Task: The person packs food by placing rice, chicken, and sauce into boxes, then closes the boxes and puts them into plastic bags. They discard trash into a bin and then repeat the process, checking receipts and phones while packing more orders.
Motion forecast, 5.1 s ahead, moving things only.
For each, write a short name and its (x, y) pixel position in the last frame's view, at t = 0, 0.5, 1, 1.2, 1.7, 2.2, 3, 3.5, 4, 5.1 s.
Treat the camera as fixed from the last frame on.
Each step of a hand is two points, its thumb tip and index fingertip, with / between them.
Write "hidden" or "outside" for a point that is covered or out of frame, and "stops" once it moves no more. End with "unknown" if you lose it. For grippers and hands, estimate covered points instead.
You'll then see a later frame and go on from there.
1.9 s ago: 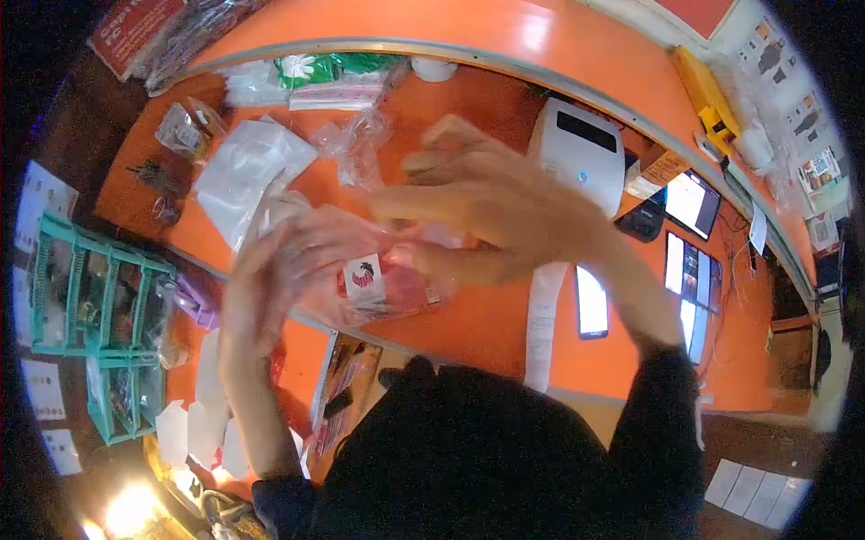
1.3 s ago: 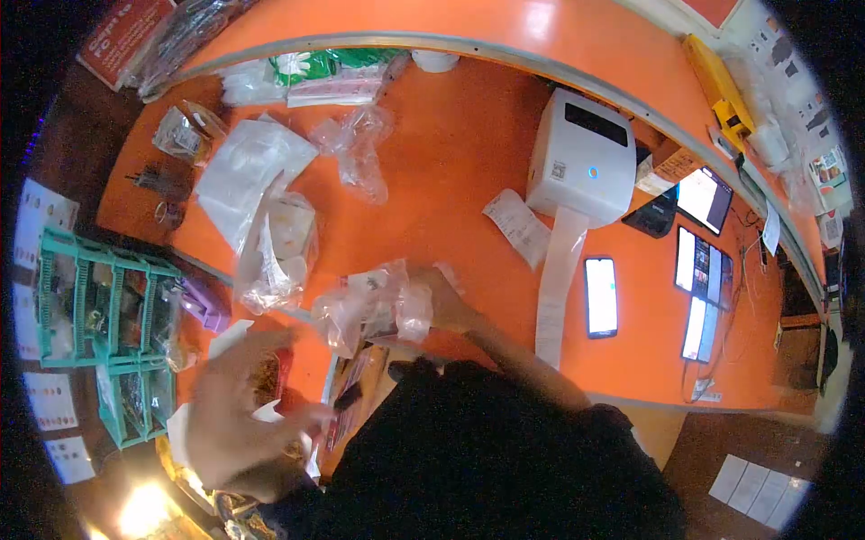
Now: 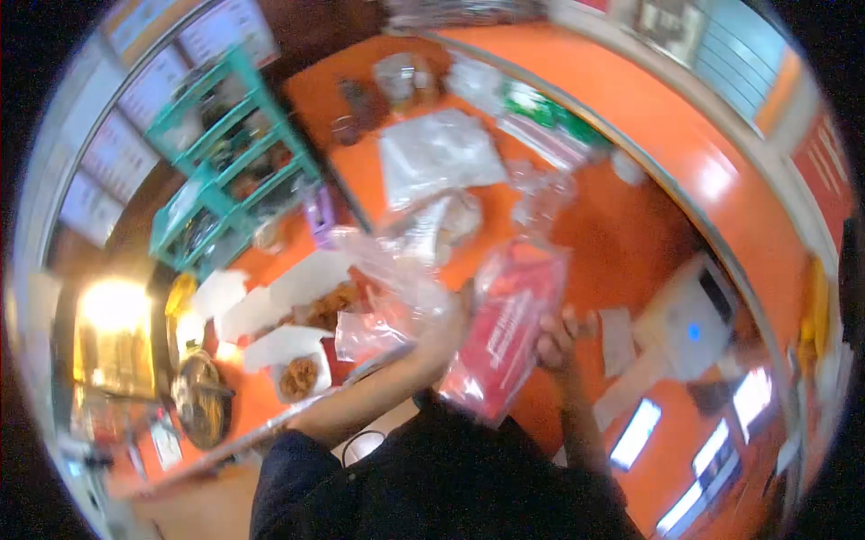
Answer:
red food box in clear plastic bag: (500, 331) (360, 358) (212, 384) (211, 409) (217, 424) (341, 337) (534, 317) (519, 309) (521, 316) (526, 331)
left hand: (490, 332)/(482, 311) (316, 337)/(299, 328) (209, 381)/(204, 377) (210, 424)/(204, 421) (216, 444)/(206, 437) (303, 339)/(296, 314) (515, 320)/(516, 300) (510, 307)/(502, 300) (518, 309)/(508, 291) (516, 342)/(512, 317)
right hand: (514, 339)/(516, 331) (328, 375)/(322, 369) (302, 221)/(303, 224) (293, 269)/(291, 270) (296, 288)/(297, 287) (350, 259)/(351, 256) (518, 336)/(524, 329) (522, 326)/(525, 322) (534, 309)/(534, 306) (524, 345)/(525, 329)

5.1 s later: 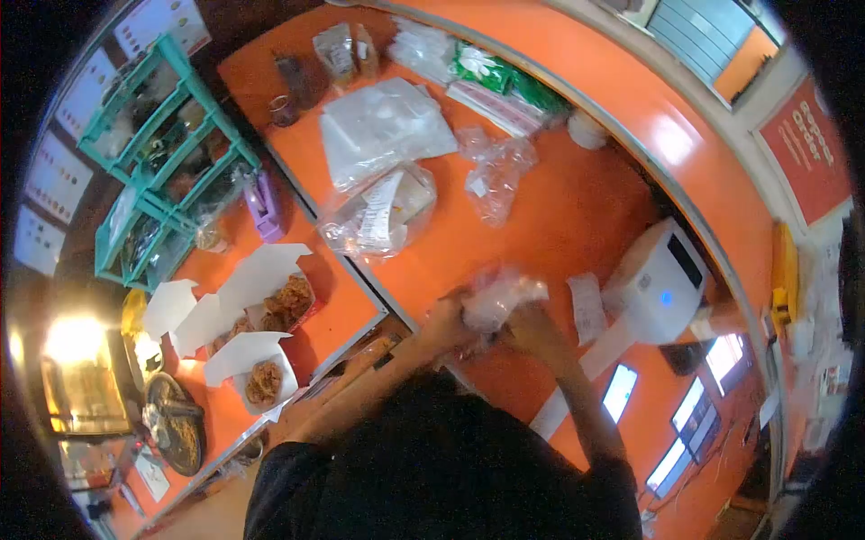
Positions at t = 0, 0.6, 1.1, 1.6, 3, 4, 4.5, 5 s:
red food box in clear plastic bag: (493, 308) (495, 253) (495, 253) (495, 253) (495, 253) (537, 237) (577, 238) (577, 238)
short paper receipt: (588, 308) (588, 308) (588, 308) (588, 308) (524, 330) (558, 262) (590, 256) (590, 256)
crumpled clear plastic wrap: (495, 171) (495, 171) (495, 171) (495, 171) (495, 171) (495, 171) (513, 134) outside
left hand: (487, 322)/(479, 297) (236, 214)/(239, 211) (250, 221)/(274, 228) (269, 231)/(272, 233) (477, 301)/(480, 299) (507, 244)/(508, 243) (511, 138)/(501, 125) outside
right hand: (495, 325)/(494, 307) (367, 273)/(374, 273) (262, 209)/(271, 213) (281, 265)/(287, 269) (546, 335)/(545, 338) (574, 306)/(584, 298) (574, 409)/(580, 399) outside

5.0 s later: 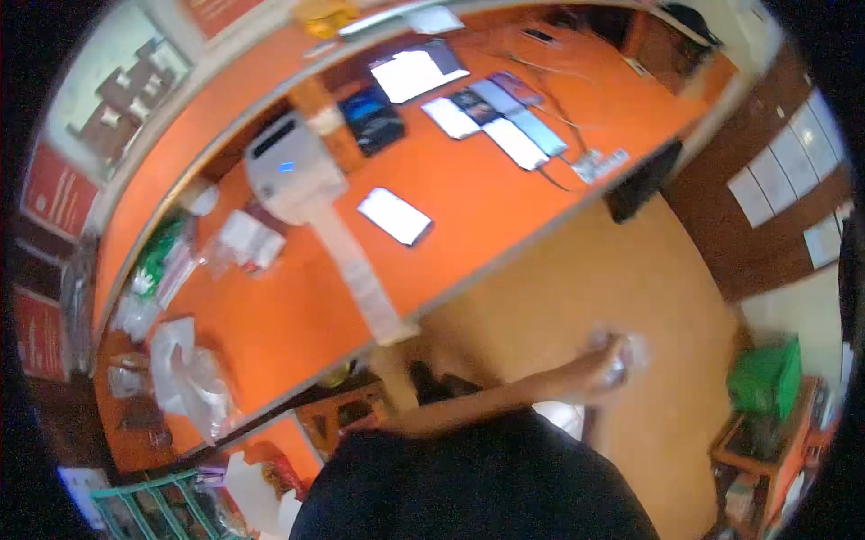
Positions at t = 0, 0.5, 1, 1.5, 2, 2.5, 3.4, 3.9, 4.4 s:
crumpled clear plastic wrap: (622, 358) (753, 380) (770, 435) (768, 444) (798, 385) (790, 394) hidden hidden hidden
green trash bin lid: (770, 370) (770, 370) (770, 370) (795, 381) (810, 380) (809, 377) hidden hidden hidden
left hand: (613, 392)/(628, 351) (770, 382)/(768, 380) (760, 419)/(748, 430) (788, 374)/(781, 376) (820, 355)/(814, 360) (819, 350)/(813, 354) (729, 483)/(724, 477) outside (355, 537)/outside
right hand: (543, 341)/(558, 292) (751, 378)/(749, 373) (777, 431)/(775, 434) (774, 446)/(772, 448) (798, 383)/(798, 388) (783, 394)/(784, 398) (707, 403)/(699, 403) (605, 400)/(597, 398) (322, 504)/(320, 491)

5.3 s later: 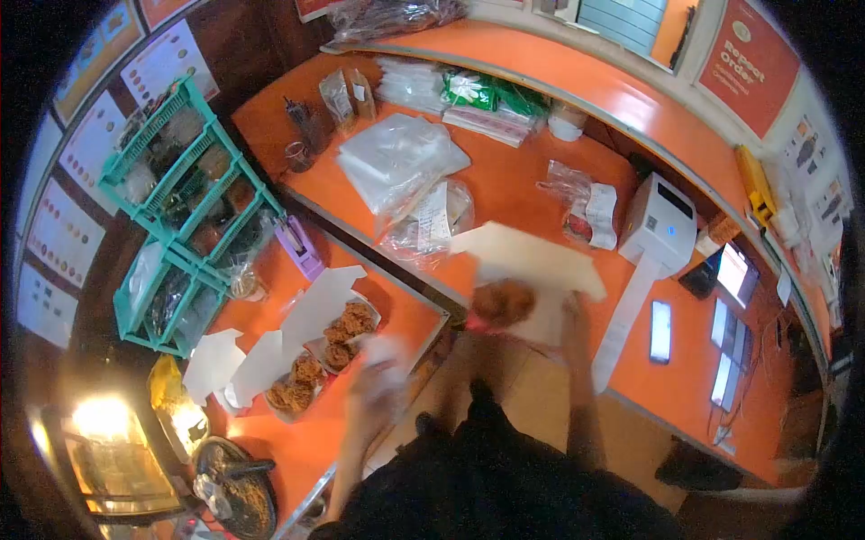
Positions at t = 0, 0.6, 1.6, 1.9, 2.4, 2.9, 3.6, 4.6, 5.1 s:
red and white box with small chicken portion: (523, 305) (550, 252) (535, 225) stops
red and white fried chicken box: (347, 331) (347, 331) (345, 334) (352, 328) (345, 317) (361, 354) (359, 350) (362, 347) (349, 361)
red and white fried chicken box: (295, 385) (295, 385) (295, 385) (301, 386) (271, 415) stops
long paper receipt: (383, 371) (517, 285) stops
left hand: (392, 395)/(390, 370) (516, 287)/(499, 257) (318, 407)/(306, 414) (303, 416)/(300, 416) (298, 435)/(299, 435) (352, 378)/(337, 375) (335, 374)/(340, 369) (326, 346)/(320, 337) (363, 341)/(353, 335)
right hand: (563, 310)/(567, 297) (593, 251)/(598, 241) (356, 295)/(353, 287) (373, 294)/(372, 286) (357, 287)/(353, 249) (380, 333)/(373, 297) (392, 322)/(394, 320) (355, 305)/(352, 307) (296, 252)/(300, 258)

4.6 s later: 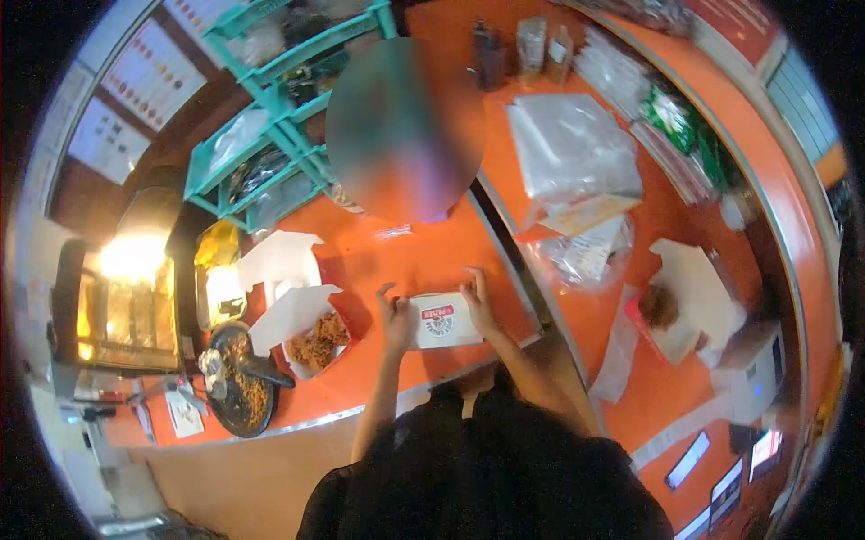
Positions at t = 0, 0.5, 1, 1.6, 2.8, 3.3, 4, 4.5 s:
red and white fried chicken box: (443, 320) (425, 326) (405, 328) (414, 276) (423, 260) stops
red and white fried chicken box: (315, 342) (315, 342) (315, 342) (315, 342) (369, 343) (357, 344) (361, 350) (369, 350)
left hand: (409, 303)/(407, 290) (450, 321)/(444, 308) (424, 328)/(389, 297) (422, 280)/(400, 257) (348, 367)/(351, 375) (328, 369)/(338, 369) (326, 346)/(319, 336) (406, 354)/(390, 327)
right hand: (463, 282)/(458, 280) (422, 187)/(423, 194) (428, 234)/(440, 244) (409, 260)/(414, 237) (380, 329)/(396, 329) (386, 319)/(391, 310) (366, 315)/(366, 309) (427, 196)/(433, 196)

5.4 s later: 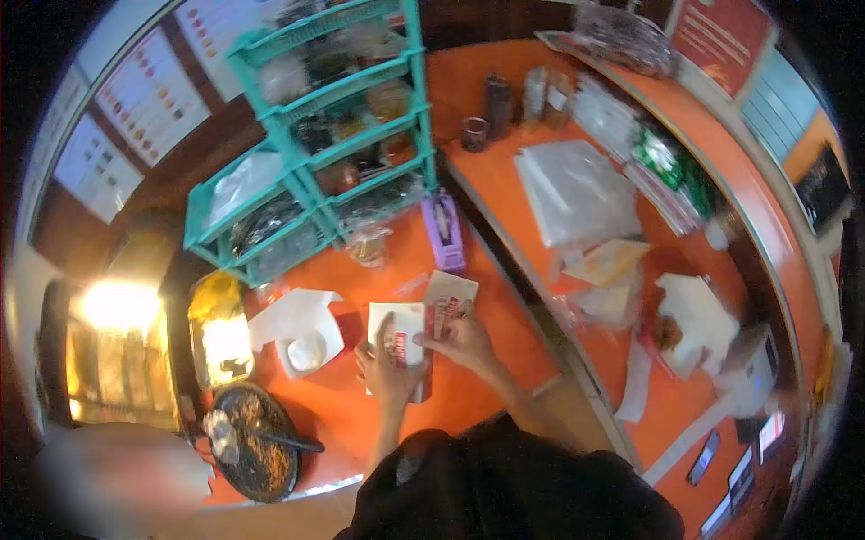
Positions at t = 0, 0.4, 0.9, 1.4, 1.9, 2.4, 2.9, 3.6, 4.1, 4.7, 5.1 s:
red and white fried chicken box: (399, 348) (437, 301) stops
continuous printed paper strip: (687, 439) (687, 439) (687, 439) (695, 457) (685, 468) (696, 458) (703, 464) (711, 465) (715, 465) (712, 464) (696, 445)
small paper scrap: hidden hidden hidden hidden hidden hidden hidden hidden hidden (671, 503) (730, 478)
left hand: (425, 358)/(389, 319) (453, 320)/(439, 277) (586, 388)/(590, 378) (645, 451)/(651, 437) (650, 488)/(664, 472) (651, 490)/(667, 469) (655, 494)/(660, 483) (662, 500)/(673, 486) (663, 500)/(671, 491) (650, 498)/(656, 488) (638, 489)/(647, 473)
right hand: (426, 336)/(428, 322) (511, 348)/(516, 332) (654, 463)/(672, 481) (650, 487)/(648, 486) (604, 521)/(604, 516) (689, 486)/(693, 480) (678, 488)/(686, 482) (683, 491)/(690, 488) (688, 494)/(695, 490) (668, 505)/(673, 503) (737, 484)/(740, 477)

